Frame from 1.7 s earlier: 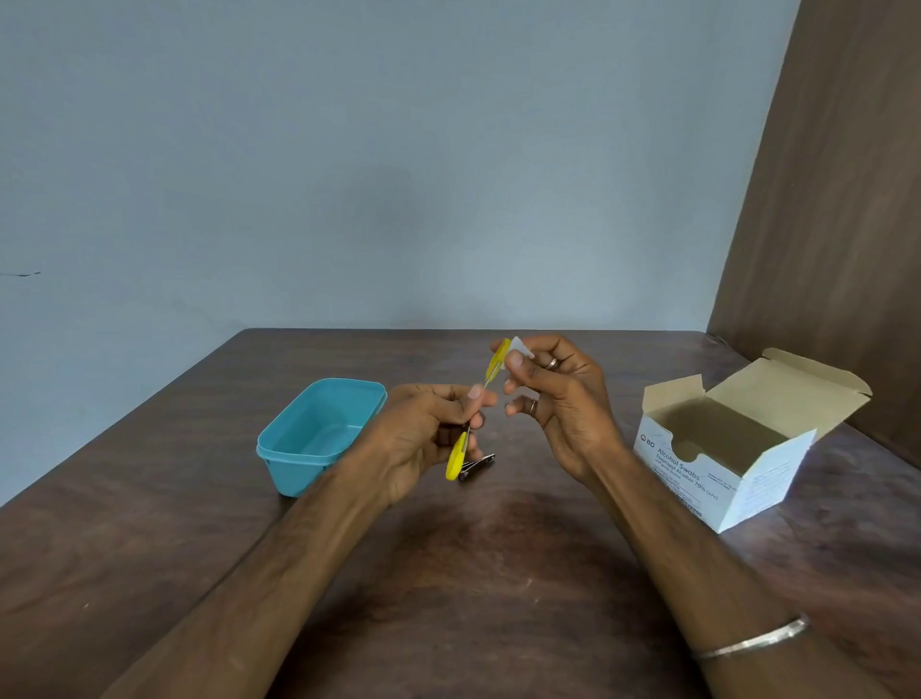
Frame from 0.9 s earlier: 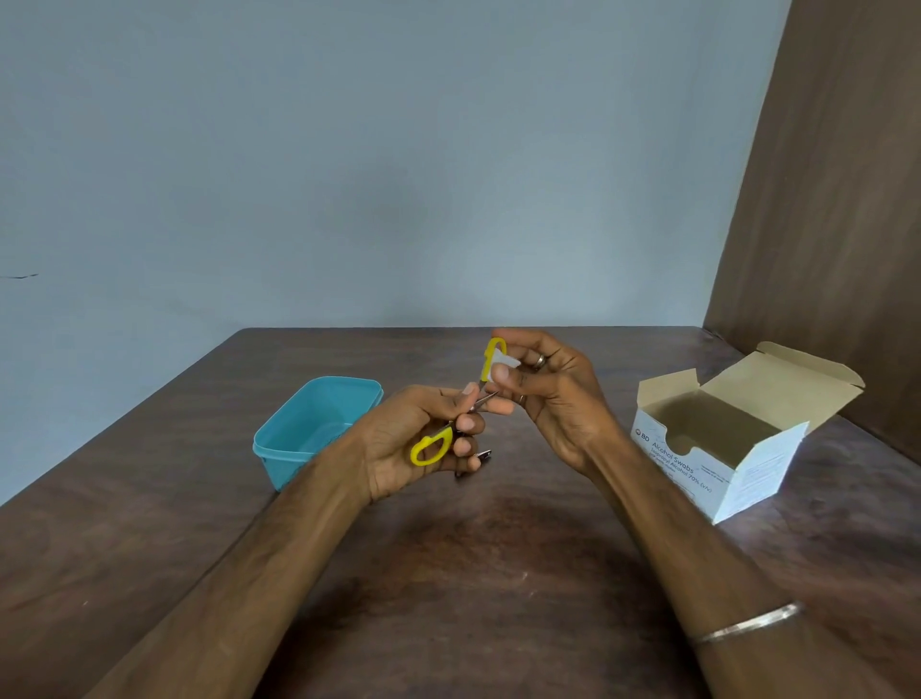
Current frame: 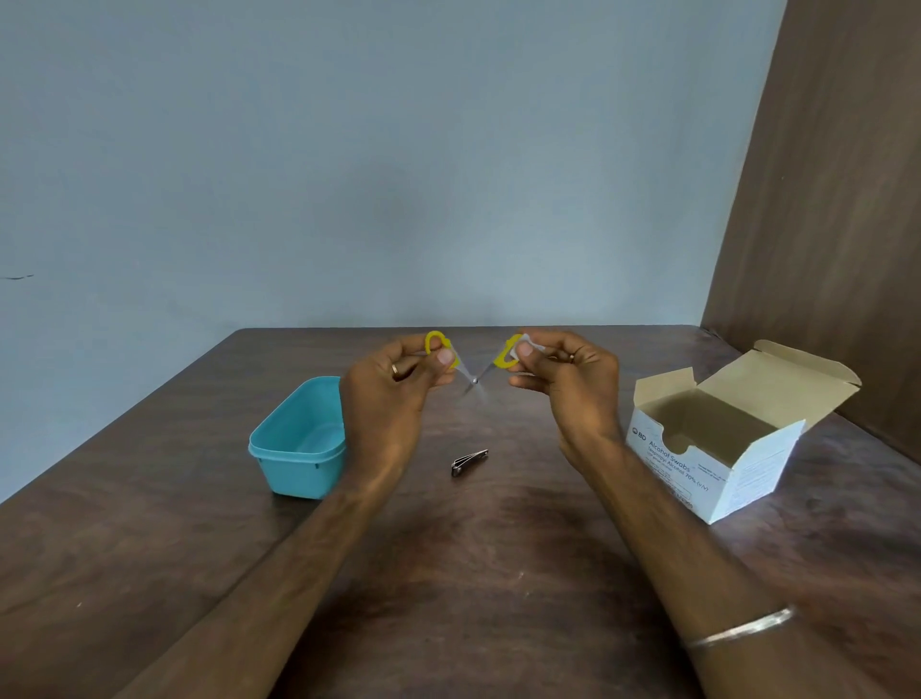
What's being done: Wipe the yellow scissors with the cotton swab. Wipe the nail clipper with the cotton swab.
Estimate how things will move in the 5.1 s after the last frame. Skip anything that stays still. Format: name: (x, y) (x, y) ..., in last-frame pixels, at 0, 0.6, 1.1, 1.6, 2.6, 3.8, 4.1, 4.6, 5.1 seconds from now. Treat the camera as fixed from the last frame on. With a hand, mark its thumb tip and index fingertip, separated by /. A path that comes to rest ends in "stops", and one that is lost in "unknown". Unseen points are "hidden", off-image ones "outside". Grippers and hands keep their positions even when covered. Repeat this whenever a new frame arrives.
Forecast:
yellow-handled scissors: (473, 369) (461, 393) (413, 359) (340, 417) (334, 437) stops
metal nail clipper: (469, 463) (469, 463) (469, 463) (469, 463) (477, 385) (452, 394) stops
white square cotton swab: (528, 344) (489, 361) (462, 424) (456, 443) (494, 365) (465, 402) stops
left hand: (445, 353)/(442, 342) (453, 364)/(453, 346) (405, 328)/(403, 315) (338, 398)/(340, 398) (477, 390)/(453, 366) (449, 397)/(457, 378) stops
right hand: (521, 348)/(519, 340) (483, 363)/(479, 351) (456, 426)/(454, 424) (449, 443)/(443, 439) (493, 362)/(485, 361) (460, 401)/(461, 402) stops

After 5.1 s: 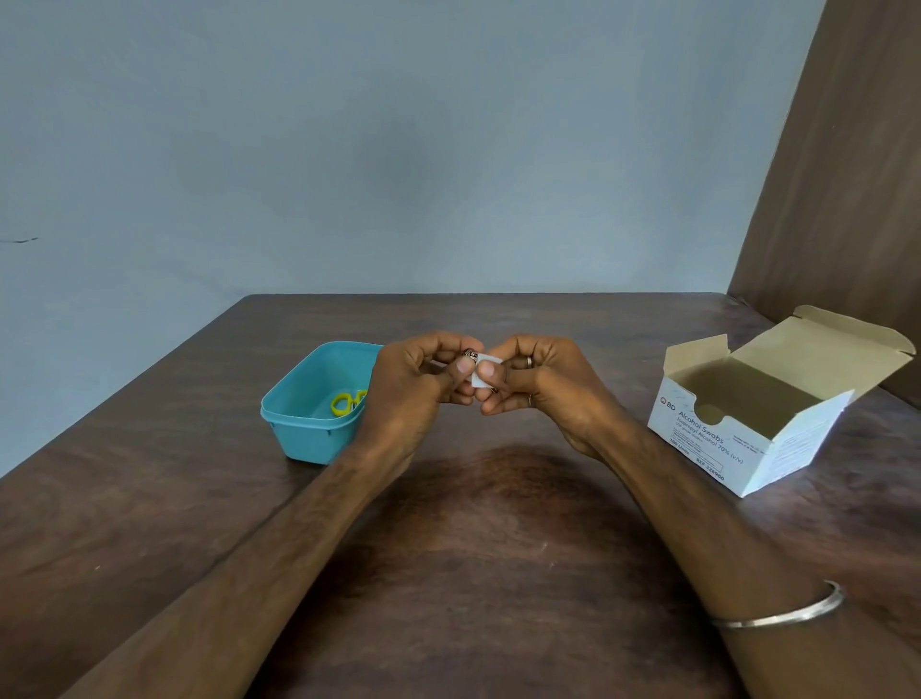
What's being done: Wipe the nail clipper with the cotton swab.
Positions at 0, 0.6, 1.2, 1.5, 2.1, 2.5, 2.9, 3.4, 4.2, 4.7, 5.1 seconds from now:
metal nail clipper: (472, 359) (475, 353) (476, 352) (479, 368) (484, 375) (479, 378) (477, 380) (479, 381) (479, 363) (475, 362) (471, 362)
white square cotton swab: (486, 370) (492, 363) (505, 352) (520, 326) (507, 349) (500, 357) (498, 358) (502, 351) (490, 369) stops
left hand: (466, 362)/(475, 344) (466, 352)/(477, 338) (466, 357)/(470, 347) (469, 359)/(476, 343) (471, 375)/(492, 365) (465, 378)/(488, 365) (464, 379)/(487, 365) (468, 378)/(485, 361) (469, 370)/(477, 351) stops
right hand: (480, 370)/(479, 372) (486, 362)/(482, 363) (498, 352)/(498, 343) (516, 328)/(516, 317) (500, 347)/(499, 348) (494, 353)/(497, 352) (491, 356)/(494, 353) (497, 346)/(491, 346) (483, 366)/(483, 365) (481, 373)/(483, 374) (481, 375)/(484, 374)

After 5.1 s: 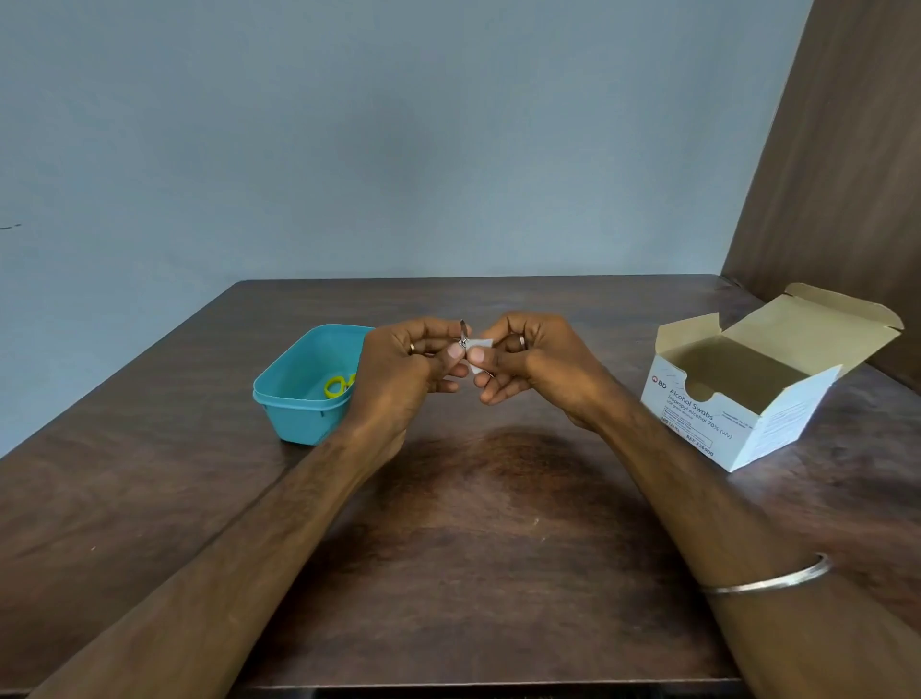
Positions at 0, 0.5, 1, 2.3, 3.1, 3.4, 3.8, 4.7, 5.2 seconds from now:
metal nail clipper: (463, 343) (466, 343) (470, 348) (473, 346) (464, 341) (467, 343) (476, 328) (448, 331) (469, 348)
white square cotton swab: (478, 353) (477, 347) (479, 337) (482, 337) (477, 358) (474, 346) (484, 333) (491, 320) (480, 317)
left hand: (455, 350)/(463, 330) (457, 328)/(454, 312) (455, 330)/(462, 315) (460, 329)/(470, 302) (448, 332)/(461, 310) (453, 339)/(472, 314) (469, 337)/(483, 299) (446, 328)/(443, 293) (470, 339)/(456, 285)
right hand: (473, 356)/(477, 354) (476, 355)/(471, 346) (474, 341)/(465, 348) (473, 347)/(460, 335) (471, 363)/(458, 339) (472, 348)/(461, 345) (479, 332)/(465, 330) (483, 320)/(483, 321) (485, 325)/(486, 315)

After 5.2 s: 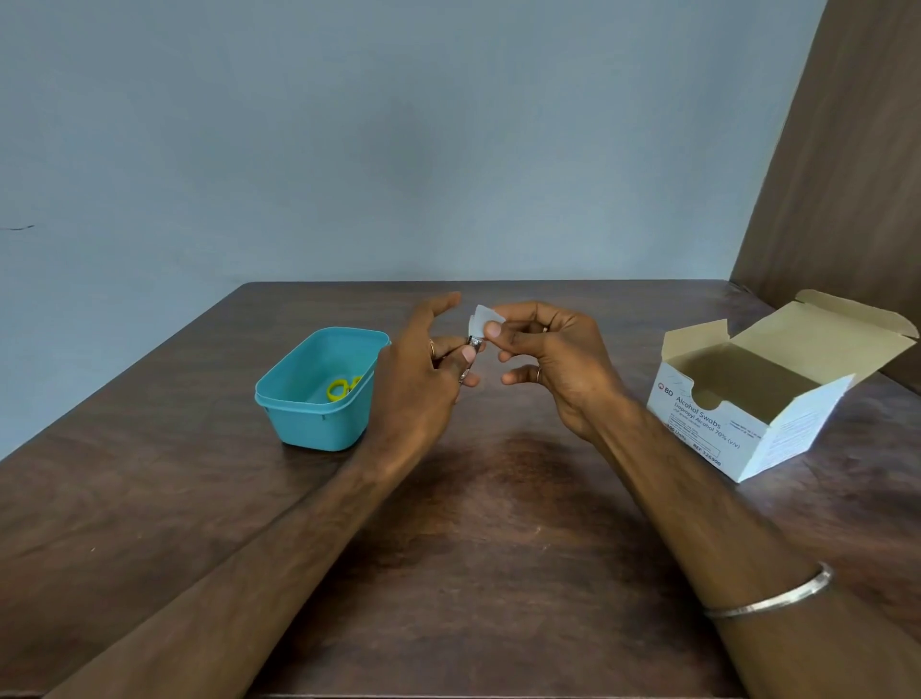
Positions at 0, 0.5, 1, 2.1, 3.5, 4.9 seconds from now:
white square cotton swab: (484, 321) (482, 322) (479, 327) (480, 331) (480, 357) (486, 343)
left hand: (473, 343)/(459, 289) (478, 347)/(466, 295) (474, 345)/(462, 294) (459, 344)/(467, 322) (452, 343)/(459, 314) (469, 368)/(472, 319)
right hand: (489, 329)/(489, 320) (486, 332)/(488, 314) (483, 336)/(485, 314) (479, 347)/(484, 334) (481, 350)/(472, 358) (484, 352)/(494, 306)

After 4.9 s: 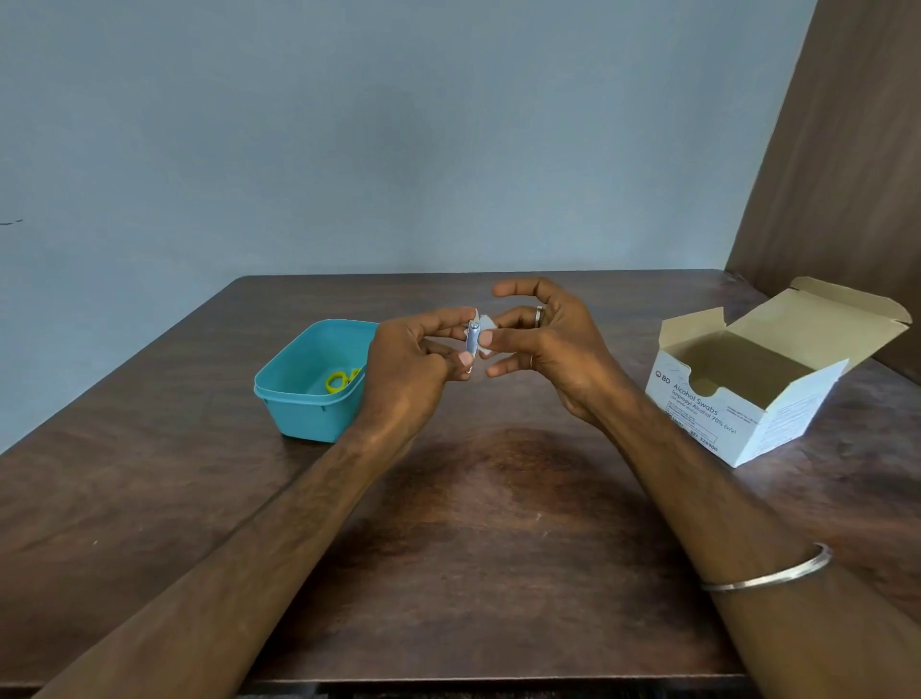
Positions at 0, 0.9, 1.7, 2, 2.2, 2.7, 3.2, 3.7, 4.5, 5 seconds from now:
metal nail clipper: (472, 342) (472, 343) (454, 336) (460, 337) (465, 339) (470, 343) (470, 344) (471, 348) (470, 343) (470, 351)
white square cotton swab: (485, 333) (485, 335) (478, 339) (480, 338) (482, 340) (483, 343) (480, 351) (479, 353) (486, 354) (488, 358)
left hand: (469, 358)/(471, 309) (475, 363)/(476, 317) (450, 349)/(454, 316) (457, 349)/(461, 316) (462, 352)/(465, 318) (470, 352)/(474, 316) (468, 355)/(477, 321) (472, 359)/(484, 328) (465, 349)/(484, 319) (466, 350)/(475, 329)
right hand: (483, 342)/(492, 295) (483, 342)/(489, 297) (479, 338)/(491, 294) (479, 339)/(489, 295) (478, 339)/(488, 296) (479, 338)/(491, 293) (478, 345)/(487, 297) (477, 358)/(477, 315) (486, 356)/(483, 347) (487, 365)/(477, 367)

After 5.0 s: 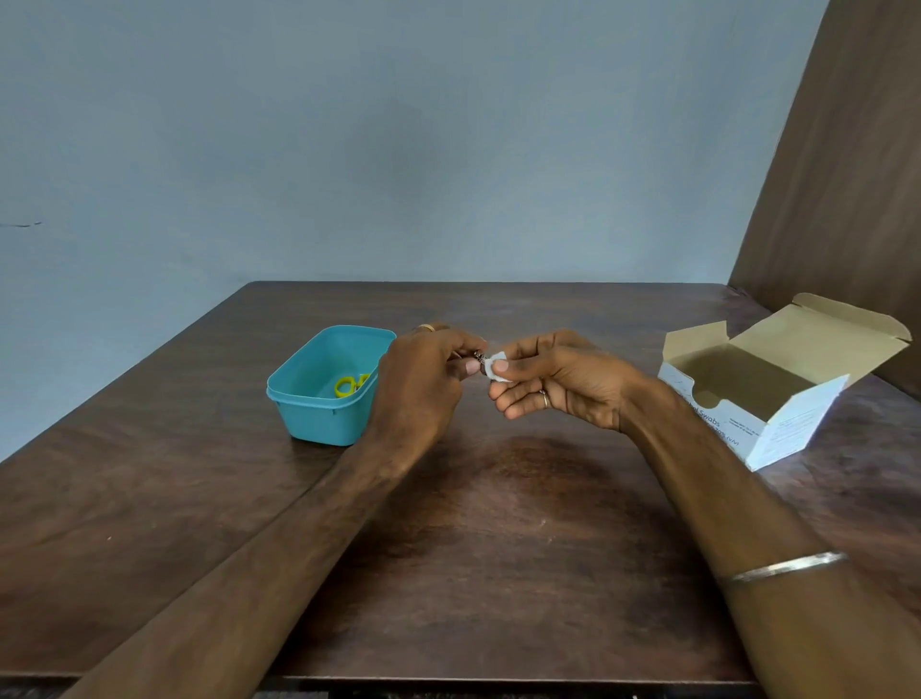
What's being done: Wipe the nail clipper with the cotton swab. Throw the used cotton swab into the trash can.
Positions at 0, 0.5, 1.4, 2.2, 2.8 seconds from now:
metal nail clipper: (478, 359) (471, 349) (464, 338) hidden hidden
white square cotton swab: (495, 366) (490, 359) (487, 380) (477, 393) (536, 412)
left hand: (474, 358)/(483, 337) (468, 347)/(472, 330) (459, 330)/(464, 308) (349, 362)/(370, 357) (464, 339)/(484, 324)
right hand: (495, 373)/(484, 374) (487, 365)/(482, 358) (488, 371)/(486, 376) (469, 391)/(475, 389) (534, 406)/(540, 414)

